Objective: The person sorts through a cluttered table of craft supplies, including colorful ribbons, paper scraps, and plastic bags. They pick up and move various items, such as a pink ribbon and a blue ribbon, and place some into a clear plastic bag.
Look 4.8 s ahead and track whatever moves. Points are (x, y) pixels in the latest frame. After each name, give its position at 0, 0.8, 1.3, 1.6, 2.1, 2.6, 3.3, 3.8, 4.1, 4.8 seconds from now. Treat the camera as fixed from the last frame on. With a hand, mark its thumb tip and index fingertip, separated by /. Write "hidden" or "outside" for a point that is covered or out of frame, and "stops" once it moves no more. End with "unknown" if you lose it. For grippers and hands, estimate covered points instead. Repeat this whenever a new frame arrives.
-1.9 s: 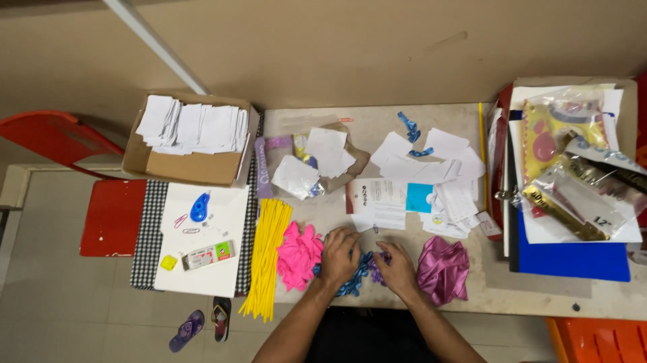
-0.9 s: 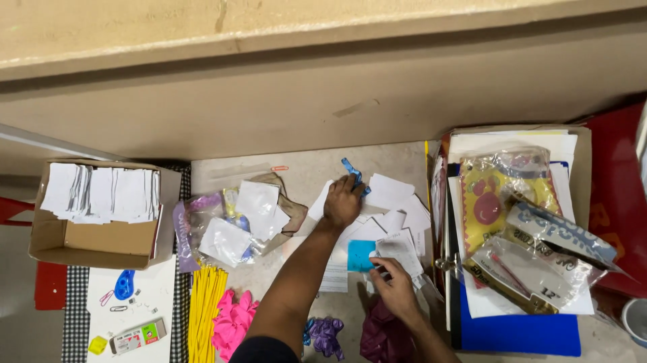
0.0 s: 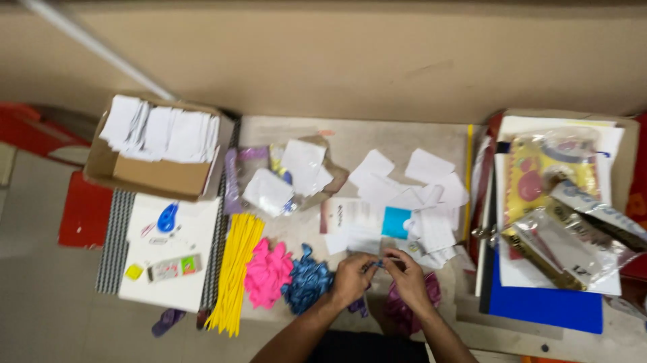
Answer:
clear plastic bag with purple trim: (253, 173) (253, 173) (253, 173) (253, 173) (253, 173) (263, 169) (231, 152) (359, 200) (361, 215) (345, 226)
bunch of purple balloons: (359, 306) (359, 306) (359, 306) (359, 306) (351, 296) (353, 290) stops
white paper slip: (268, 192) (268, 192) (268, 192) (268, 192) (268, 192) (282, 190) (331, 194) stops
metallic blue balloon: (378, 263) (319, 273) hidden hidden hidden hidden hidden hidden hidden hidden
metallic blue balloon: (374, 264) (314, 270) hidden hidden hidden hidden hidden hidden hidden hidden
left hand: (375, 267)/(377, 259) (308, 285)/(310, 270) (272, 306)/(267, 291) (262, 306)/(261, 298) (258, 232)/(235, 215) (262, 194)/(259, 195) (224, 200)/(227, 196) (306, 241)/(304, 217) (322, 240)/(322, 216) (314, 254)/(305, 256)
right hand: (386, 261)/(387, 248) (321, 296)/(326, 276) (323, 292)/(332, 270) (319, 289)/(327, 268) (344, 302)/(354, 283) (373, 269)/(379, 253) (363, 236)/(363, 223) (411, 210)/(392, 201) (397, 217)/(396, 212) (364, 247)/(364, 230)

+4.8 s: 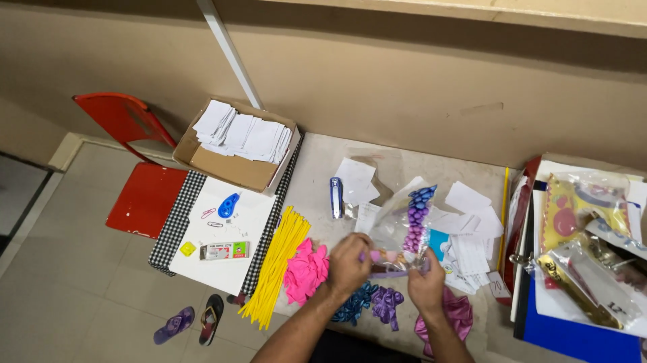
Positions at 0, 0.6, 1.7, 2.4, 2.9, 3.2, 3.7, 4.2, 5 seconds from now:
clear plastic bag with purple trim: (401, 232) (357, 275) outside outside outside outside outside outside outside
left hand: (374, 250)/(366, 249) (340, 308)/(337, 297) outside outside outside outside outside outside outside
right hand: (411, 260)/(413, 244) (384, 293)/(395, 283) outside outside outside outside outside outside outside

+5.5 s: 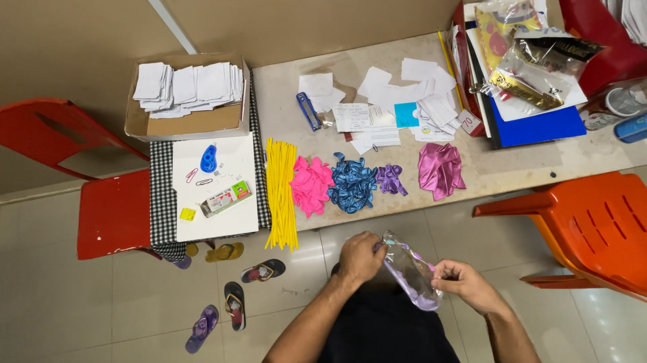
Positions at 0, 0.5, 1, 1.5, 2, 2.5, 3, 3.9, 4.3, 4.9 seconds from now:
clear plastic bag with purple trim: (410, 272) (410, 253) (407, 238) (436, 249) (487, 224) (495, 229) (478, 197) (455, 191) (460, 188) (469, 158)
bunch of purple balloons: (390, 179) (390, 179) (390, 179) (390, 179) (394, 180) (391, 192) (403, 160) (494, 200) (502, 187) (473, 174)
left hand: (385, 247)/(378, 248) (381, 249)/(376, 250) (373, 219)/(374, 213) (425, 207)/(433, 198) (403, 179)/(407, 166) (400, 190)/(398, 188) (409, 153)/(407, 146) (506, 195)/(521, 190) (515, 187)/(530, 180) (529, 195)/(503, 162)
right hand: (433, 283)/(433, 282) (442, 264)/(449, 263) (469, 282)/(471, 264) (468, 226)/(451, 222) (519, 192)/(499, 187) (503, 196)/(485, 199) (499, 165)/(470, 168) (489, 171)/(456, 175) (496, 169)/(464, 166) (503, 157)/(469, 154)

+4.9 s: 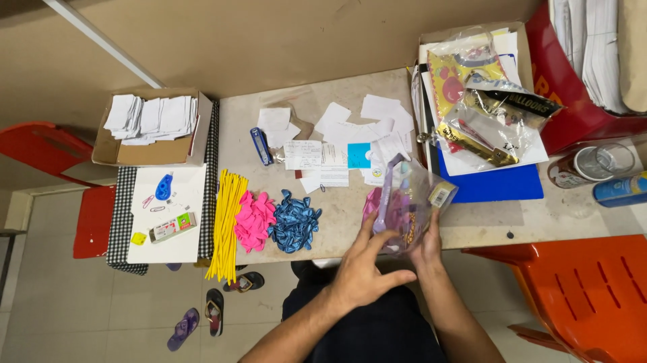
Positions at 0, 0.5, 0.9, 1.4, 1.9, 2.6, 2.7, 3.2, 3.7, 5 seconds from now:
clear plastic bag with purple trim: (406, 205) (374, 203) (342, 182) (273, 168) (216, 102) (218, 108) (226, 107) stops
bunch of purple balloons: (409, 222) (385, 207) (358, 177) (290, 167) (228, 94) (240, 107) (249, 106) stops
left hand: (409, 272)/(394, 231) (350, 233)/(348, 228) (315, 217)/(315, 209) (236, 186)/(235, 179) (195, 119)/(194, 116) (192, 122)/(183, 116) (202, 141)/(196, 135) (255, 182)/(256, 168) (332, 196)/(334, 189) (439, 81)/(434, 81)
right hand: (437, 209)/(410, 200) (413, 216)/(396, 215) (397, 222)/(380, 221) (331, 215)/(326, 213) (280, 188)/(279, 190) (286, 186)/(285, 187) (288, 187)/(289, 187) (303, 199)/(303, 198) (373, 205)/(369, 203) (495, 202)/(490, 191)

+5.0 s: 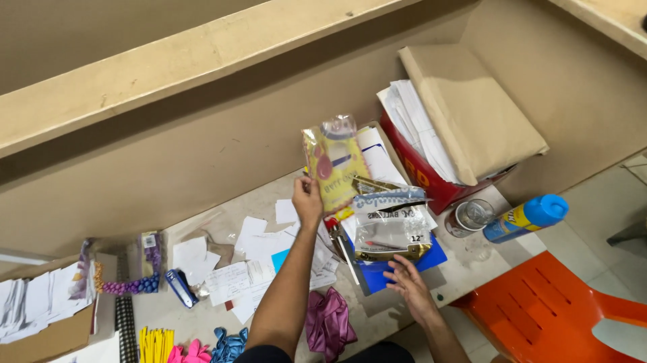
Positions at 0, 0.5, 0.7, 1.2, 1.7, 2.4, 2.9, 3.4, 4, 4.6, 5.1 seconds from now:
yellow printed plastic bag: (336, 164) (340, 241) (344, 250) (279, 283) (215, 360) outside outside outside outside outside (360, 345)
left hand: (315, 181)/(311, 181) (319, 276)/(327, 265) (314, 306)/(322, 289) (296, 326)/(292, 312) outside/(216, 351) outside outside outside outside outside outside
right hand: (401, 269)/(395, 258) (383, 227)/(372, 210) (361, 247)/(356, 224) (280, 343)/(257, 324) (251, 355)/(260, 320) (247, 356)/(259, 331) outside/(303, 354) outside/(355, 350) (374, 354)/(349, 353) (399, 342)/(356, 336) (379, 338)/(350, 328)

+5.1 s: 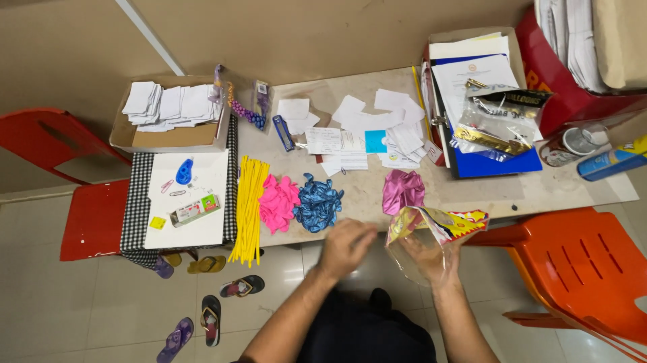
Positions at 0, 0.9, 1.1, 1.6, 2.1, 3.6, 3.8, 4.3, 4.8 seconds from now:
yellow printed plastic bag: (430, 237) (410, 228) (399, 214) (387, 204) (396, 213) (446, 235) (446, 237) (402, 250) (366, 267)
small bunch of blue balloons: hidden (321, 184) (339, 176) (376, 197) (385, 209) (435, 236) (434, 238) (388, 247) (365, 260)
handful of blue balloons: hidden hidden hidden hidden (331, 188) (443, 223) (432, 235) (387, 245) (364, 258)
left hand: (373, 236)/(374, 227) (323, 187)/(325, 183) (333, 180)/(337, 174) (328, 158)/(333, 153) (339, 202)/(342, 199) (424, 238)/(437, 235) (408, 237)/(419, 233) (368, 239)/(375, 226) (318, 212)/(325, 201)
right hand: (460, 228)/(426, 220) (431, 217)/(412, 217) (417, 203)/(399, 199) (391, 191)/(379, 188) (412, 204)/(396, 206) (457, 223)/(429, 214) (459, 227)/(430, 220) (423, 248)/(394, 236) (382, 258)/(370, 248)

